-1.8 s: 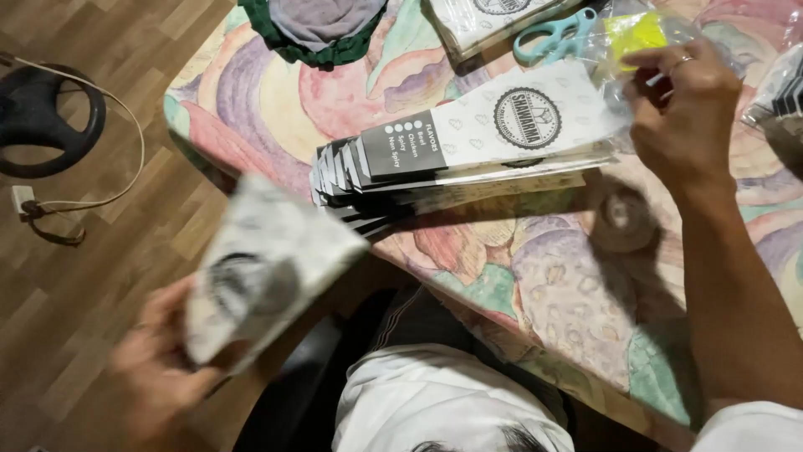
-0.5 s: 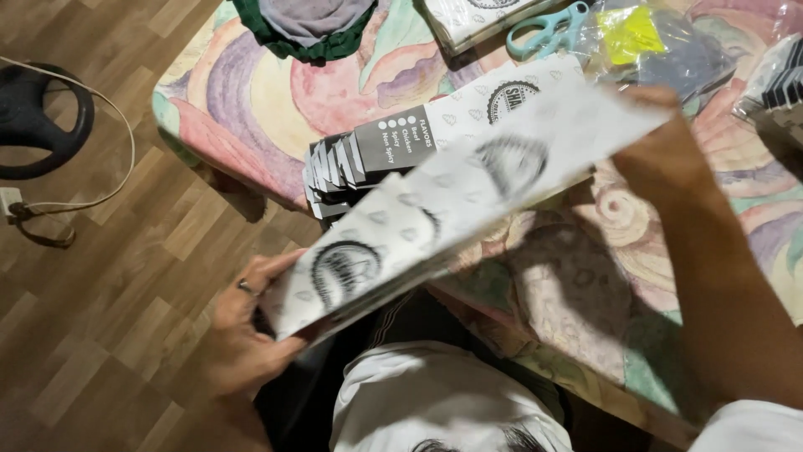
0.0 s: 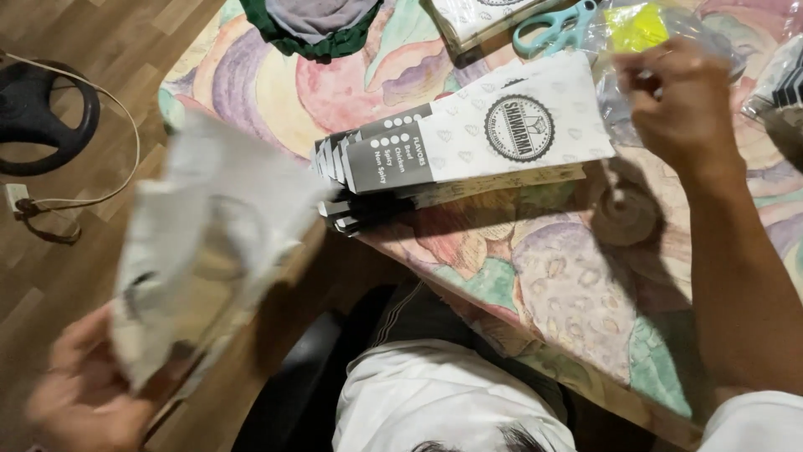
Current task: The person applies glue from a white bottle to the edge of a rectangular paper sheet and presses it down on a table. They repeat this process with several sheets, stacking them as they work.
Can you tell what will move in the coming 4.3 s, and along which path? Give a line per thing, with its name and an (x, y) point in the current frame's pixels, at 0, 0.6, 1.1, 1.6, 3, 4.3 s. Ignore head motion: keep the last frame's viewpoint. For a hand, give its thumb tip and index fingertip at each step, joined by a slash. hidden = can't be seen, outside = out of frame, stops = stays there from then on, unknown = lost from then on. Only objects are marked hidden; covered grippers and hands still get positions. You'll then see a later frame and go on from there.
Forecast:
small bunch of printed paper wrappers: (201, 270) (342, 276) (295, 262) (448, 235) (327, 229) (309, 234)
printed shawarma paper wrapper: hidden (465, 228) (479, 130) (479, 130) hidden hidden
left hand: (191, 364)/(117, 307) (322, 330)/(303, 254) (270, 329)/(228, 260) (413, 278)/(397, 202) (287, 301)/(260, 228) (282, 311)/(237, 231)
right hand: (637, 93)/(621, 72) (547, 179)/(539, 161) (634, 59)/(639, 52) (527, 218)/(530, 179) (631, 76)/(631, 67) (654, 67)/(663, 54)

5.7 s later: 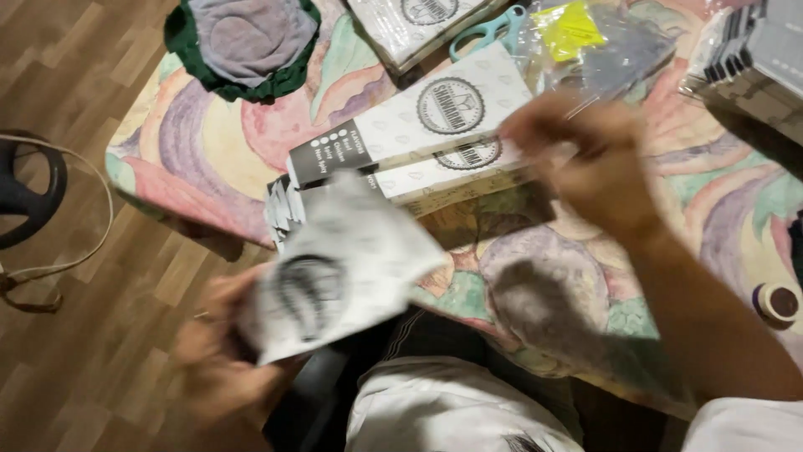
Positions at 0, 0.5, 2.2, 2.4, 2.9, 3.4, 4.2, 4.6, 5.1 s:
small bunch of printed paper wrappers: (329, 276) (403, 269) hidden hidden hidden hidden hidden hidden hidden
printed shawarma paper wrapper: hidden hidden (631, 256) (573, 259) (569, 254) stops
left hand: (314, 341)/(270, 268) (367, 329)/(328, 257) (446, 209)/(409, 98) (451, 212)/(411, 94) (408, 193)/(388, 87) (411, 192)/(397, 124) (422, 209)/(409, 144) (405, 187)/(417, 146) (408, 195)/(420, 151)
right hand: (511, 136)/(507, 131) (492, 219)/(481, 194) (733, 238)/(729, 225) (678, 233)/(670, 228) (528, 197)/(518, 186) (450, 219)/(446, 187) (406, 180)/(393, 120) (472, 166)/(456, 114) (526, 183)/(514, 162)

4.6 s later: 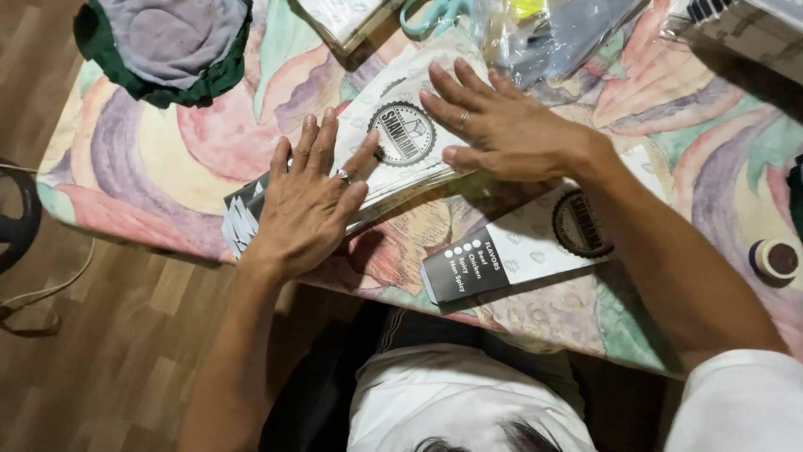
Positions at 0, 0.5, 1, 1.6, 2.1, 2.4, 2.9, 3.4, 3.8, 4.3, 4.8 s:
printed shawarma paper wrapper: (546, 236) (546, 236) (546, 236) (567, 240) (595, 247) (580, 244) (575, 257) (380, 110) (406, 106) hidden hidden
printed shawarma paper wrapper: hidden hidden hidden hidden hidden hidden (586, 255) (671, 329) (564, 198) (423, 126) (357, 138)
left hand: (368, 183)/(379, 135) (374, 190)/(383, 139) (364, 185)/(362, 125) (498, 245)/(494, 224) (526, 251)/(522, 257) (513, 264)/(499, 250) (522, 275)/(501, 269) (307, 72)/(273, 76) (356, 177)/(355, 154) (324, 217)/(323, 184) (318, 207)/(316, 200)
right hand: (440, 150)/(418, 93) (501, 161)/(486, 140) (527, 168)/(513, 153) (603, 274)/(593, 237) (623, 227)/(634, 207) (670, 230)/(755, 125) (601, 238)/(612, 241) (773, 325)/(784, 302) (774, 217)/(769, 184) (613, 15)/outside (409, 135)/(390, 124)

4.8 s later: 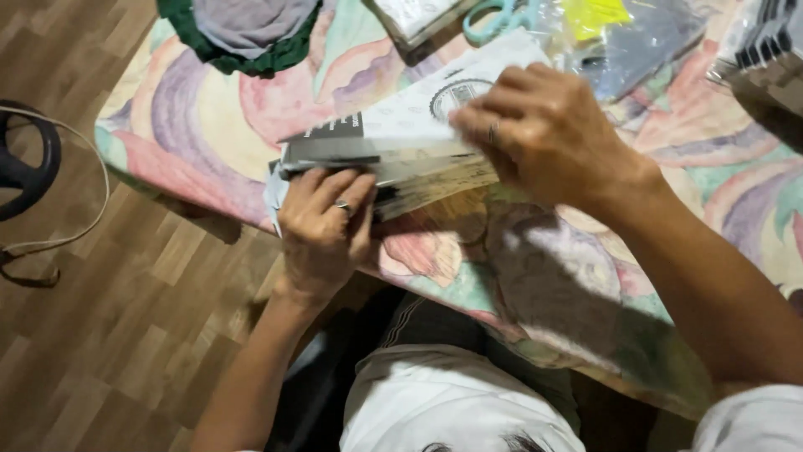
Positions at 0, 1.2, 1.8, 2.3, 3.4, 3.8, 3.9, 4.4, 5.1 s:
thick stack of printed paper wrappers: (414, 169) (414, 169) (414, 169) (414, 169) (432, 144) (451, 140) (447, 153) stops
printed shawarma paper wrapper: (420, 126) (423, 136) (436, 165) (417, 132) hidden hidden hidden hidden hidden
left hand: (371, 186)/(371, 178) (356, 192)/(276, 132) (340, 199)/(291, 150) (311, 215)/(246, 129) (375, 176)/(372, 128) (360, 193)/(351, 122) (363, 192)/(353, 125) (417, 218)/(349, 93) (392, 236)/(379, 99)
right hand: (469, 130)/(453, 117) (541, 187)/(542, 158) (497, 228)/(464, 164) (531, 141)/(452, 131) (424, 219)/(399, 188) (420, 230)/(415, 190) (455, 232)/(456, 206) (523, 169)/(505, 49) (482, 233)/(392, 105)

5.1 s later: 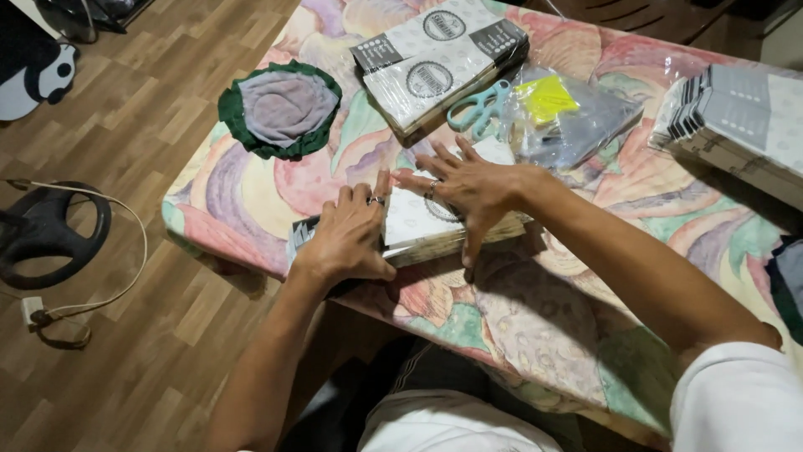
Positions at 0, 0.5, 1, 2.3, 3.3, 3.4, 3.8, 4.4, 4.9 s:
thick stack of printed paper wrappers: (412, 220) (427, 238) (425, 245) (441, 253) (749, 170) (760, 175) (736, 183) (667, 231) (620, 216)
left hand: (396, 285)/(384, 177) (392, 284)/(392, 188) (397, 279)/(399, 187) (384, 273)/(412, 175) (652, 247)/(650, 148) (669, 259)/(664, 135) (690, 231)/(670, 150) (649, 319)/(594, 316) (605, 199)/(613, 173)
right hand: (471, 280)/(393, 180) (433, 227)/(418, 188) (437, 235)/(413, 184) (449, 236)/(436, 207) (642, 229)/(770, 173) (653, 233)/(793, 167) (634, 237)/(724, 173) (685, 223)/(660, 205) (626, 197)/(635, 187)

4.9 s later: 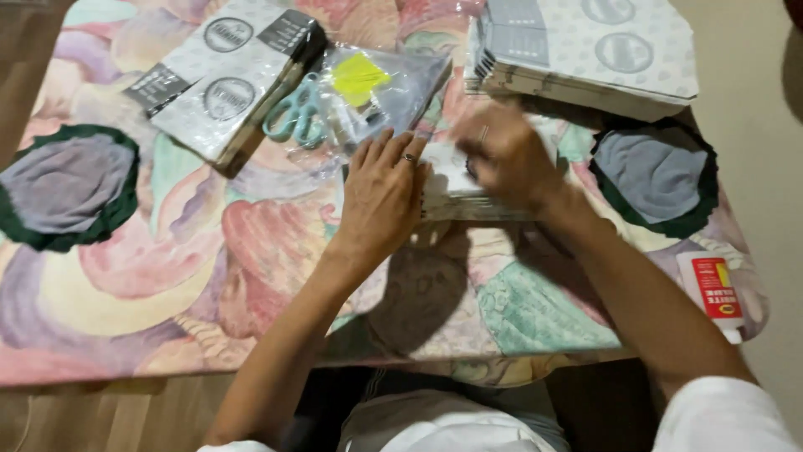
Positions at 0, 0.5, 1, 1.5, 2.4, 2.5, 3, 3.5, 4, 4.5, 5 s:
thick stack of printed paper wrappers: (445, 180) (458, 179) (458, 179) (453, 189) (453, 158) (451, 153) (462, 146) (451, 173) stops
printed shawarma paper wrapper: hidden hidden hidden hidden hidden hidden (464, 138) (472, 192) (468, 271) stops
white glue bottle with red label: (715, 291) (715, 291) (715, 291) (715, 291) (715, 291) (715, 291) (713, 290) (701, 264) (687, 266) stops
left hand: (426, 169)/(423, 141) (437, 189)/(433, 150) (409, 228)/(439, 138) (412, 218)/(413, 160) (416, 206)/(424, 118) (421, 206)/(434, 131) (426, 169)/(434, 164) (437, 214)/(445, 220) (425, 312)/(440, 299) (406, 313)/(415, 300) (394, 312)/(396, 304)
right hand: (453, 156)/(456, 145) (475, 193)/(481, 147) (482, 213)/(467, 128) (484, 191)/(474, 150) (480, 146)/(459, 109) (477, 157)/(471, 110) (699, 289)/(739, 254) (670, 277)/(711, 239) (548, 310)/(544, 300) (548, 305)/(544, 300) (546, 302)/(543, 297)

